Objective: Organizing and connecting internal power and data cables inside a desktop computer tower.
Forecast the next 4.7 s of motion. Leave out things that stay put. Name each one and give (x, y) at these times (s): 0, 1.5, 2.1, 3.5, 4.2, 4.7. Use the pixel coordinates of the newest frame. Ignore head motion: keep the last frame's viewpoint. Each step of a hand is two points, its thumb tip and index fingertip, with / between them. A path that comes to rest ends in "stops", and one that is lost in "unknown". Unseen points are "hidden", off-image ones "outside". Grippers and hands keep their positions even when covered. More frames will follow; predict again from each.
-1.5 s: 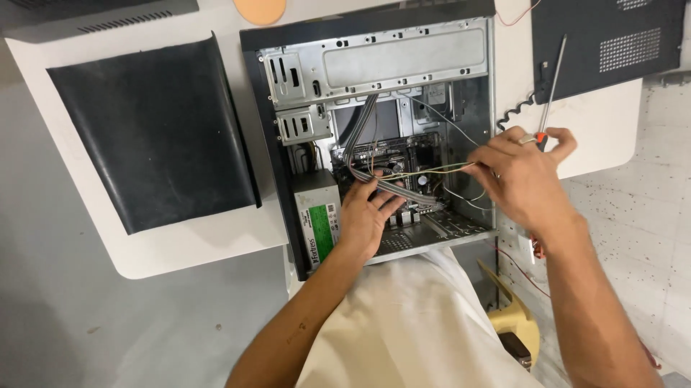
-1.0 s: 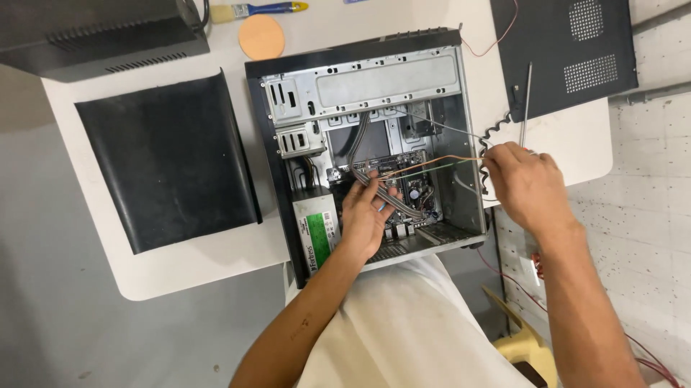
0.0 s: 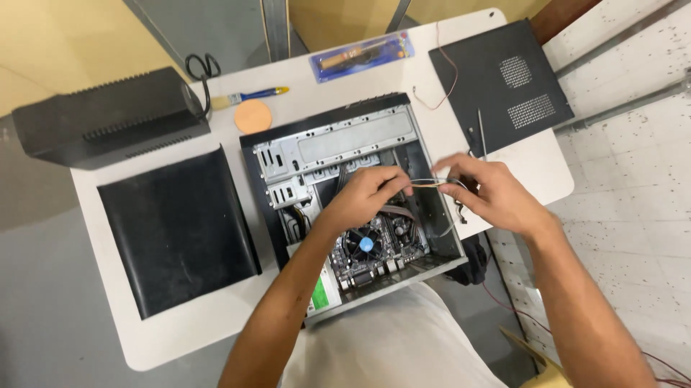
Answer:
bundle of thin multicolored wires with black connectors: (421, 184) (397, 162) (383, 163) (411, 196) (398, 208) (398, 208)
thin gray cable with black connector: (425, 179) (389, 105) (368, 98) (362, 138) (374, 150) hidden
left hand: (410, 182)/(414, 195) (416, 122)/(431, 131) (387, 103)/(406, 108) (409, 159)/(413, 152) (409, 179)/(417, 172) (396, 162)/(394, 152)
right hand: (443, 186)/(435, 175) (400, 164)/(409, 139) (396, 151)/(413, 137) (426, 157)/(424, 150) (427, 170)/(429, 166) (394, 206)/(401, 185)

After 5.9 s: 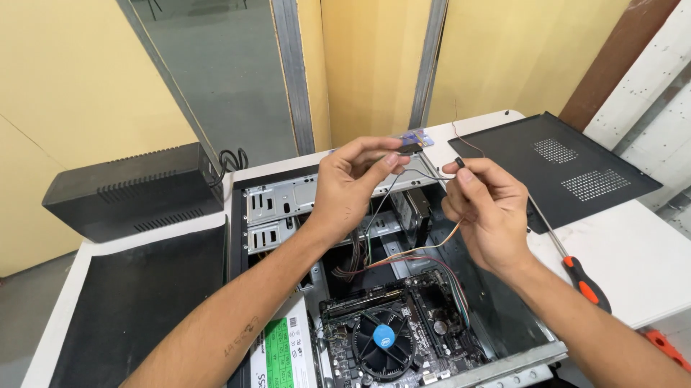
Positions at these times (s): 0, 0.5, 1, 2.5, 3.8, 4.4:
bundle of thin multicolored wires with black connectors: (434, 245) (410, 232) (433, 244) (434, 241) (440, 241) (442, 243)
left hand: (400, 155)/(403, 143) (395, 149)/(396, 133) (431, 190)/(426, 152) (432, 185)/(437, 192) (433, 188)/(436, 187) (437, 196)/(440, 191)
right hand: (462, 174)/(447, 172) (473, 168)/(457, 165) (439, 192)/(439, 181) (449, 190)/(445, 189) (451, 188)/(446, 179) (452, 188)/(443, 186)

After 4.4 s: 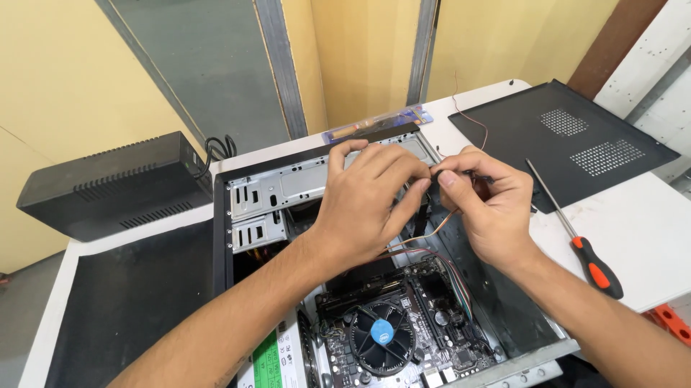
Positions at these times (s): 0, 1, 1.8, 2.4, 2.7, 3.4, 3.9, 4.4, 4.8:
bundle of thin multicolored wires with black connectors: (432, 233) (422, 241) (400, 218) (391, 219) (390, 225) (401, 225) (417, 177) stops
thin gray cable with black connector: hidden hidden (415, 176) (322, 349) stops
left hand: (424, 181)/(428, 176) (425, 185)/(429, 184) (406, 157)/(408, 157) (414, 169)/(416, 167) (412, 170)/(412, 166) (426, 182)/(428, 179) (423, 171)/(422, 170) (419, 177)/(420, 175) (429, 183)/(420, 171)
right hand: (442, 171)/(433, 169) (434, 180)/(428, 174) (442, 166)/(439, 149) (439, 164)/(438, 156) (436, 182)/(445, 171) (434, 173)/(439, 165) (435, 166)/(441, 160) (428, 172)/(431, 162) (433, 171)/(435, 158)

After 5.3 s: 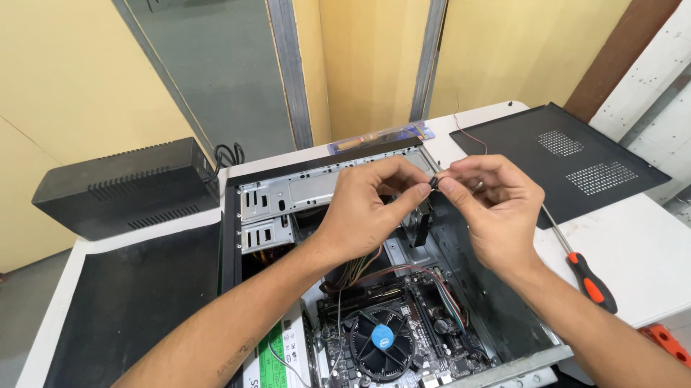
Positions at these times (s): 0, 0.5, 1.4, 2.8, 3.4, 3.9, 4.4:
bundle of thin multicolored wires with black connectors: (369, 260) (364, 259) (361, 260) (432, 225) (464, 244) (459, 242) (441, 224)
thin gray cable with black connector: (339, 341) (339, 341) (339, 341) (475, 305) (484, 295) (482, 295) (556, 273)
left hand: (424, 187)/(431, 179) (418, 190)/(427, 190) (430, 198)/(429, 196) (457, 216)/(454, 223) (485, 251)/(476, 254) (482, 247)/(474, 250) (460, 219)/(456, 226)
right hand: (441, 180)/(451, 165) (432, 188)/(456, 183) (432, 189)/(469, 193) (524, 284)/(536, 270) (505, 281)/(536, 265) (499, 281)/(511, 267) (552, 283)/(566, 295)

